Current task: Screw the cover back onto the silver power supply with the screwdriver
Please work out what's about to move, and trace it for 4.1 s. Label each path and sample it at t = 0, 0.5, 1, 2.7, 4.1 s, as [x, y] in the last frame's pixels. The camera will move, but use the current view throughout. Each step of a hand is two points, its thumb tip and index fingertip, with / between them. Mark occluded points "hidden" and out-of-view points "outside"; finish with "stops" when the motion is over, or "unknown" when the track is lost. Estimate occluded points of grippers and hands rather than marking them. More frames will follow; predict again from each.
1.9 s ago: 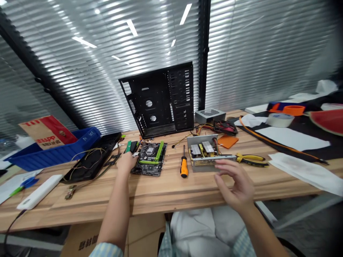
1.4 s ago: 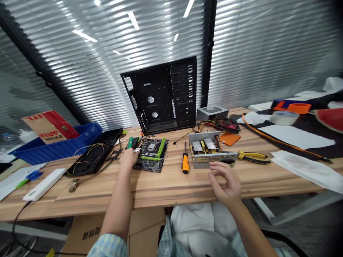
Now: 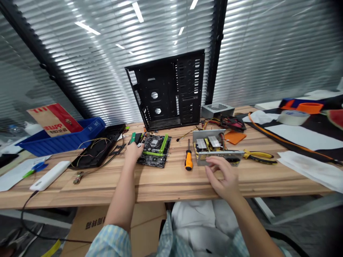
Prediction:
black and green motherboard: [154, 150] [151, 151] [151, 152] [153, 150] [150, 141]
left hand: [143, 144]/[137, 146] [143, 145]/[138, 148] [143, 145]/[138, 148] [144, 143]/[136, 147] [145, 129]/[135, 130]
right hand: [207, 167]/[206, 162] [158, 144]/[156, 146] [155, 150]/[154, 150] [173, 148]/[175, 151] [223, 201]/[220, 201]

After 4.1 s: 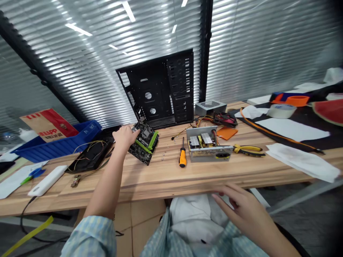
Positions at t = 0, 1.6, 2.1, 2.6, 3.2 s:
black and green motherboard: [143, 141] [144, 150] stops
left hand: [139, 130]/[130, 131] [135, 138]/[131, 147] stops
right hand: [214, 195]/[211, 195] [152, 142]/[152, 138] unknown

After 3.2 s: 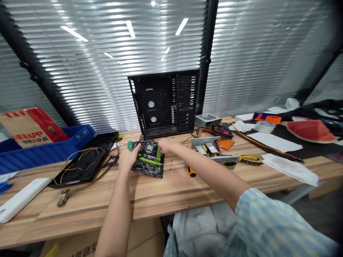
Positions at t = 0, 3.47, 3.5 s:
left hand: [140, 144]/[134, 153] [144, 154]/[136, 157] [144, 154]/[136, 157]
right hand: [162, 153]/[161, 151] [270, 203]/[264, 199] [267, 203]/[261, 199]

